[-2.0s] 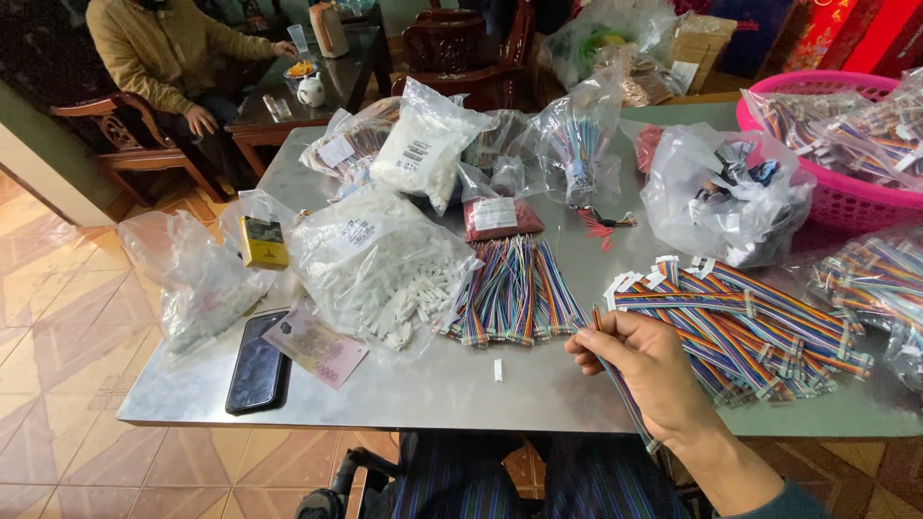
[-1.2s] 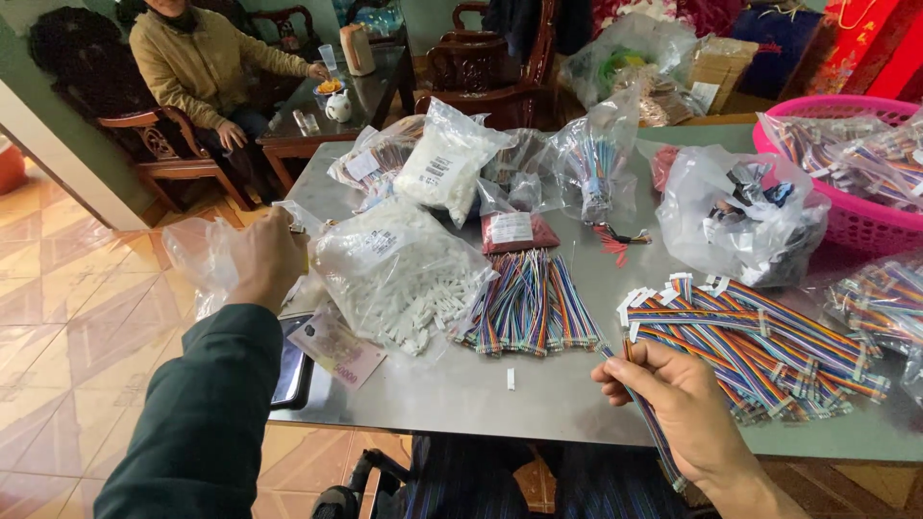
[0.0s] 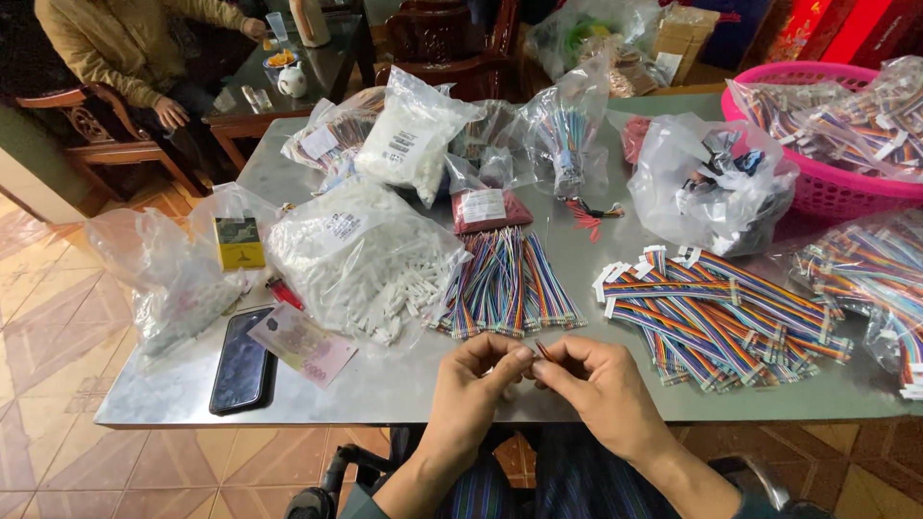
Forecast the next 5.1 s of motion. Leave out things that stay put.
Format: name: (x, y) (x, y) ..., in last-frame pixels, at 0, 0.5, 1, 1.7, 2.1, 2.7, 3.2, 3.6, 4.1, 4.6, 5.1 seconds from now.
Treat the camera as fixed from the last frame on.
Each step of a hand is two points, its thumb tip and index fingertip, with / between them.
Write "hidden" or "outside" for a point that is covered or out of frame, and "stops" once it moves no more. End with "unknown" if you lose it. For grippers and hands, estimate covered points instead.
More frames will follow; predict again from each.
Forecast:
rainbow ribbon cable: (555, 372) (602, 378) (587, 374) (557, 340) (550, 342) (554, 343) (559, 343) (567, 346) (561, 346) (564, 351) (547, 351)
small white connector: (487, 364) (486, 364) (496, 347) (510, 325) (521, 330) (523, 333) (528, 337) stops
left hand: (529, 354)/(527, 363) (481, 366)/(488, 355) (492, 361)/(485, 362) (506, 322)/(515, 320) (515, 327)/(524, 321) (517, 330)/(524, 325) (522, 335)/(528, 329) (526, 347)/(529, 328) (528, 344)/(531, 332) (528, 343)/(532, 334) (531, 338)/(534, 357)
right hand: (535, 367)/(531, 378) (562, 344)/(558, 353) (551, 347)/(551, 361) (543, 340)/(536, 343) (539, 346)/(535, 351) (538, 345)/(539, 358) (542, 347)/(554, 367) (549, 348)/(563, 367) (542, 346)/(546, 364) stops

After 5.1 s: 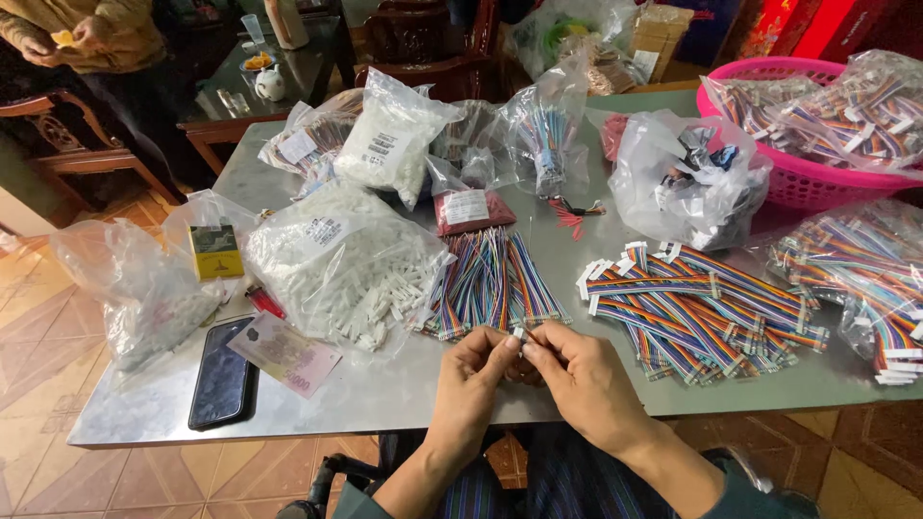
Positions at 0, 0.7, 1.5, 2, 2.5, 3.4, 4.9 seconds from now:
rainbow ribbon cable: (534, 350) (535, 354) (553, 401) (524, 349) (534, 373) (561, 421) (573, 423)
small white connector: (518, 333) (520, 332) (520, 331) (514, 262) (526, 280) hidden (512, 347)
left hand: (517, 338)/(520, 357) (511, 334)/(505, 360) (509, 338)/(505, 349) (548, 395)/(543, 413) (559, 415)/(549, 424) (514, 343)/(513, 355) (505, 347)/(509, 338)
right hand: (528, 349)/(537, 366) (521, 353)/(521, 369) (518, 347)/(516, 365) (534, 342)/(517, 347) (539, 343)/(539, 350) (522, 360)/(526, 375) (529, 349)/(525, 357)

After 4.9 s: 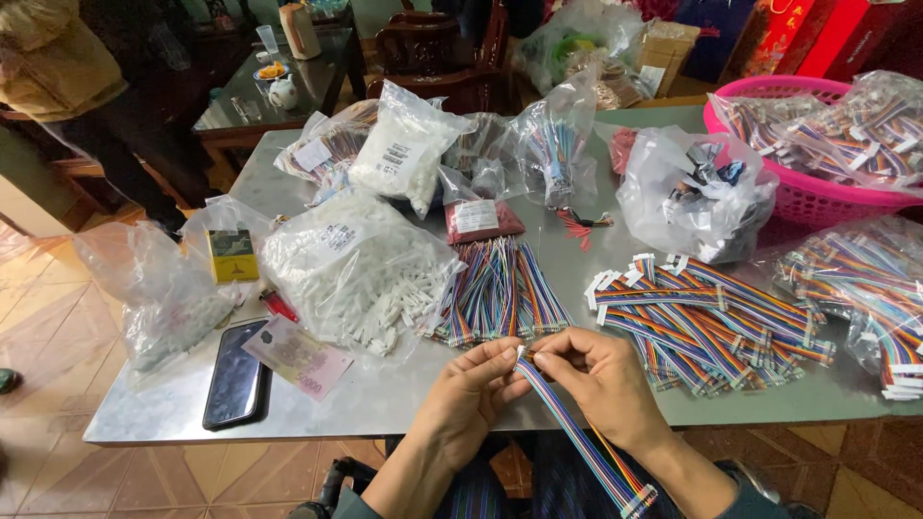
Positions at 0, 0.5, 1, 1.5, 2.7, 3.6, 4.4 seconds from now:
rainbow ribbon cable: (580, 431) (585, 433) (579, 423) (578, 426) (576, 414) (628, 337) (628, 337)
small white connector: (521, 353) (526, 353) (523, 351) (527, 351) (522, 349) hidden (596, 281)
right hand: (538, 355)/(534, 364) (541, 355)/(541, 370) (535, 357)/(536, 374) (536, 354)/(542, 370) (539, 364)/(544, 380) (545, 301)/(550, 288) (513, 365)/(515, 346)

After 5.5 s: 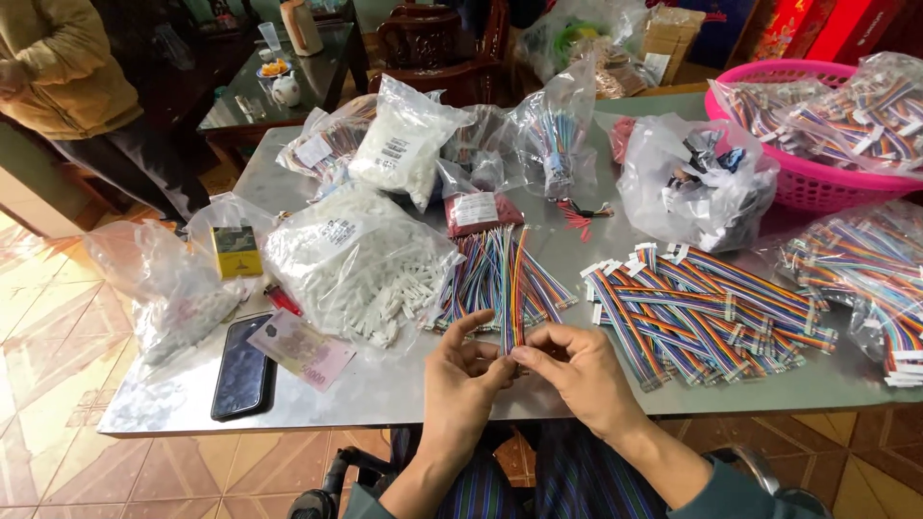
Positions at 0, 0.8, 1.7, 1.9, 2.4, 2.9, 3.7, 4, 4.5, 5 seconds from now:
rainbow ribbon cable: (512, 300) (539, 320) (546, 375) (548, 385) (558, 427) (541, 361) (568, 368) (562, 345) stops
small white connector: hidden hidden hidden hidden hidden hidden (388, 311) (477, 322) (509, 337) (512, 338)
left hand: (514, 357)/(497, 315) (525, 383)/(504, 324) (539, 435)/(523, 372) (527, 422)/(521, 373) (520, 358)/(517, 367) (500, 344)/(498, 351) (408, 305)/(398, 308) (480, 329)/(476, 318) (503, 335)/(509, 327) (505, 338)/(511, 328)
right hand: (512, 353)/(516, 364) (513, 359)/(523, 372) (526, 330)/(527, 331) (522, 342)/(531, 348) (512, 380)/(525, 392) (509, 359)/(511, 371) (529, 348)/(536, 363) stops

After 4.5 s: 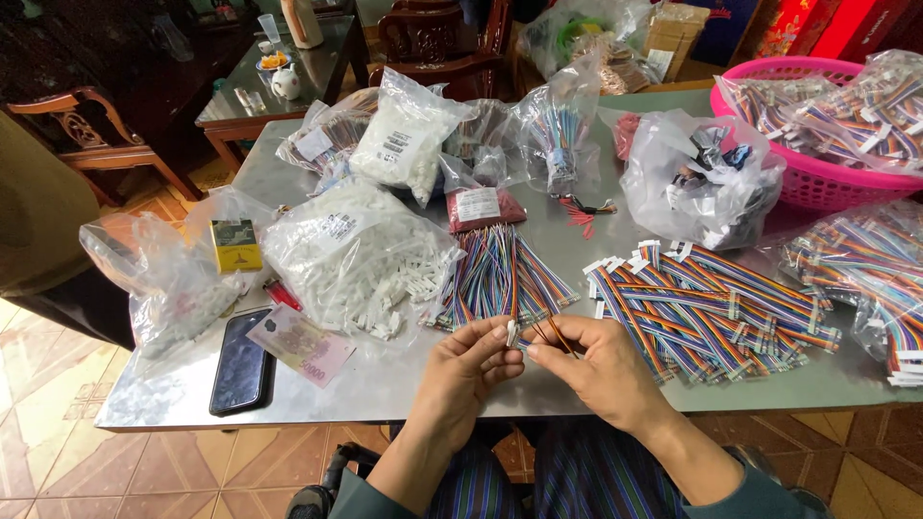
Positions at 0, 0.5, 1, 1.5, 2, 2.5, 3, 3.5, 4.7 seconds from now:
rainbow ribbon cable: (562, 343) (563, 343) (560, 341) (559, 341) (556, 343) (547, 340) (542, 344) (532, 345) (563, 367)
small white connector: (511, 333) (514, 334) (517, 339) (514, 339) (514, 335) (513, 337) (514, 341) (514, 333) (544, 289)
left hand: (505, 331)/(511, 323) (507, 334)/(513, 324) (513, 342)/(518, 329) (511, 346)/(516, 332) (512, 346)/(518, 330) (512, 347)/(518, 332) (509, 348)/(516, 333) (512, 337)/(514, 356) (535, 364)/(543, 360)
right hand: (531, 347)/(536, 362) (531, 348)/(542, 364) (533, 352)/(558, 371) (533, 351)/(552, 371) (532, 348)/(555, 369) (526, 348)/(529, 366) (524, 351)/(536, 372) (520, 353)/(525, 374) (539, 311)/(530, 323)

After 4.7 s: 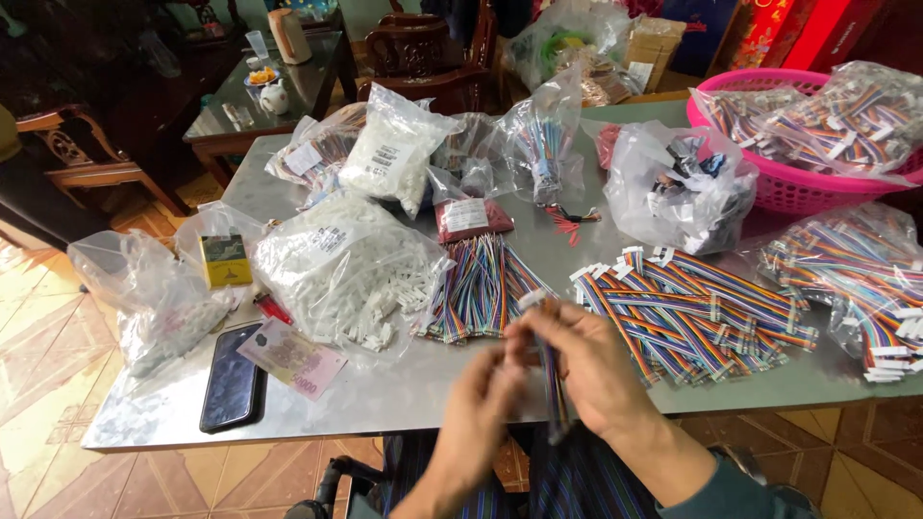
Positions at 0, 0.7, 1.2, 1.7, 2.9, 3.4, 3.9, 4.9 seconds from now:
rainbow ribbon cable: (552, 375) (522, 357) (544, 394) (548, 441) (570, 433) (567, 430) (564, 434) (560, 426)
small white connector: (532, 298) (505, 264) (534, 309) hidden (503, 353) stops
left hand: (525, 373)/(533, 368) (539, 397)/(526, 418) (564, 448)/(556, 458) (515, 362)/(505, 363) (496, 356)/(501, 347) (498, 356)/(502, 347) (507, 361)/(506, 347) (500, 361)/(499, 347)
right hand: (528, 320)/(519, 332) (525, 378)/(530, 387) (541, 334)/(544, 340) (508, 378)/(527, 394) (521, 361)/(521, 373) (522, 360)/(525, 373) (521, 360)/(526, 376) (509, 360)/(513, 375)

